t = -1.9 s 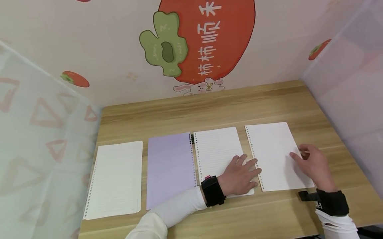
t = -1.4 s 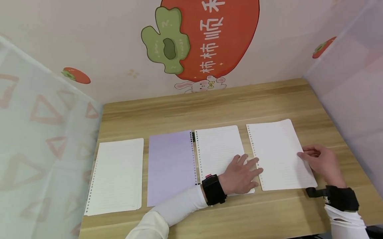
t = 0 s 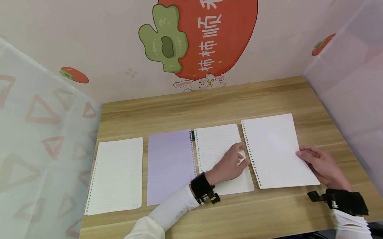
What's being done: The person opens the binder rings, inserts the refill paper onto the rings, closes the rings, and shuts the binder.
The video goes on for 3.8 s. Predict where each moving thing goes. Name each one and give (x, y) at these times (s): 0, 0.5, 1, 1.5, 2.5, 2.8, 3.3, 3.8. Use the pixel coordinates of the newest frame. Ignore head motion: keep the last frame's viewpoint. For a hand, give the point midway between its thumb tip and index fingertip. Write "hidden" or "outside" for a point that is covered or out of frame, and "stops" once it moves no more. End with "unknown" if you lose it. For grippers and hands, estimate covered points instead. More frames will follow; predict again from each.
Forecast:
white lined refill sheet: (276, 151) (254, 156) (237, 156) (225, 156) (224, 157) stops
left hand: (245, 152) (229, 146) (212, 146) (198, 151) (197, 148) (198, 149) (198, 167) (202, 189)
right hand: (297, 153) (274, 156) (256, 154) (245, 154) (242, 156) stops

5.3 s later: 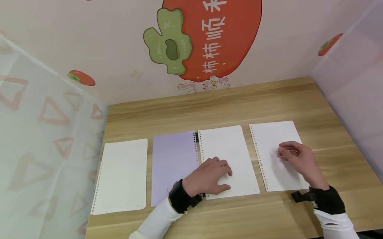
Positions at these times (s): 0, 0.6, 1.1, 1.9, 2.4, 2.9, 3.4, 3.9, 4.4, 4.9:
white lined refill sheet: (280, 155) (280, 155) (281, 152) (283, 152) (289, 149) (279, 151) (267, 154) (247, 157) (236, 157) (229, 158)
left hand: (228, 183) (261, 179) (262, 180) (260, 176) (258, 174) (252, 160) (235, 147) (218, 150) (206, 153) (198, 153)
right hand: (278, 149) (303, 149) (304, 149) (306, 152) (311, 152) unknown

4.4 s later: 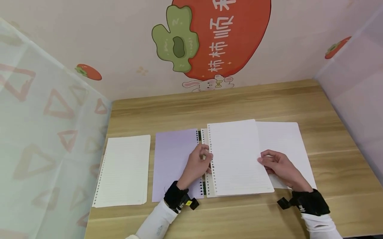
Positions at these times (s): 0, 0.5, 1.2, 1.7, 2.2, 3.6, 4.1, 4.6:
white lined refill sheet: (238, 157) (231, 158) stops
left hand: (209, 152) (201, 152) (207, 150) (205, 149) (204, 146) (207, 187) (207, 192) (208, 193)
right hand: (257, 160) (250, 160) (249, 161) (249, 161) (249, 160) (249, 162) (249, 161) (253, 161)

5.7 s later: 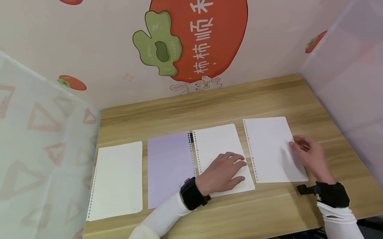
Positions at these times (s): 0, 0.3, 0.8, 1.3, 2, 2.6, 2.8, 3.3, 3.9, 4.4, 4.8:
white lined refill sheet: (273, 149) (273, 149) (274, 149) (275, 150) (274, 147) (243, 152) (237, 153) (225, 156) (222, 157) stops
left hand: (243, 172) (251, 172) (251, 172) (251, 171) (242, 147) (214, 145) (208, 146) (194, 151) (189, 149) (196, 147) (196, 148)
right hand: (290, 141) (294, 141) (297, 141) (295, 150) (294, 153) (261, 155) (255, 150) (241, 148) (237, 149) stops

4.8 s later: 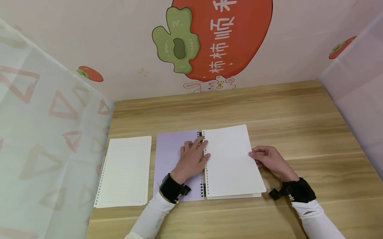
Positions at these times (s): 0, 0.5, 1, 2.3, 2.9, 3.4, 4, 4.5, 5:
white lined refill sheet: (125, 171) (125, 171) (125, 171) (125, 171) (125, 171) (125, 171) (123, 168) (121, 167) (134, 164)
left hand: (206, 148) (208, 166) (206, 190) (181, 177) (117, 163) (104, 165) (99, 165) (100, 164) (113, 160)
right hand: (248, 154) (248, 154) (248, 155) (211, 144) (148, 177) (142, 195) (144, 195) (142, 180) (155, 159)

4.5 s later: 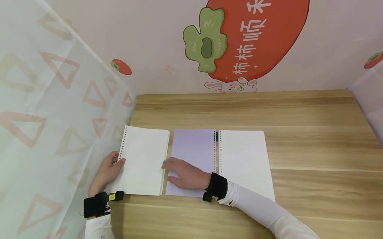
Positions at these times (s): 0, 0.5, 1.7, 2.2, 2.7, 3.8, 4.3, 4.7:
white lined refill sheet: (141, 160) (155, 158) (216, 159) (236, 163) (246, 164) stops
left hand: (121, 156) (134, 153) (188, 157) (207, 160) (216, 160) (224, 148) (223, 150) (222, 170)
right hand: (162, 174) (175, 155) (234, 156) (255, 162) (264, 162) stops

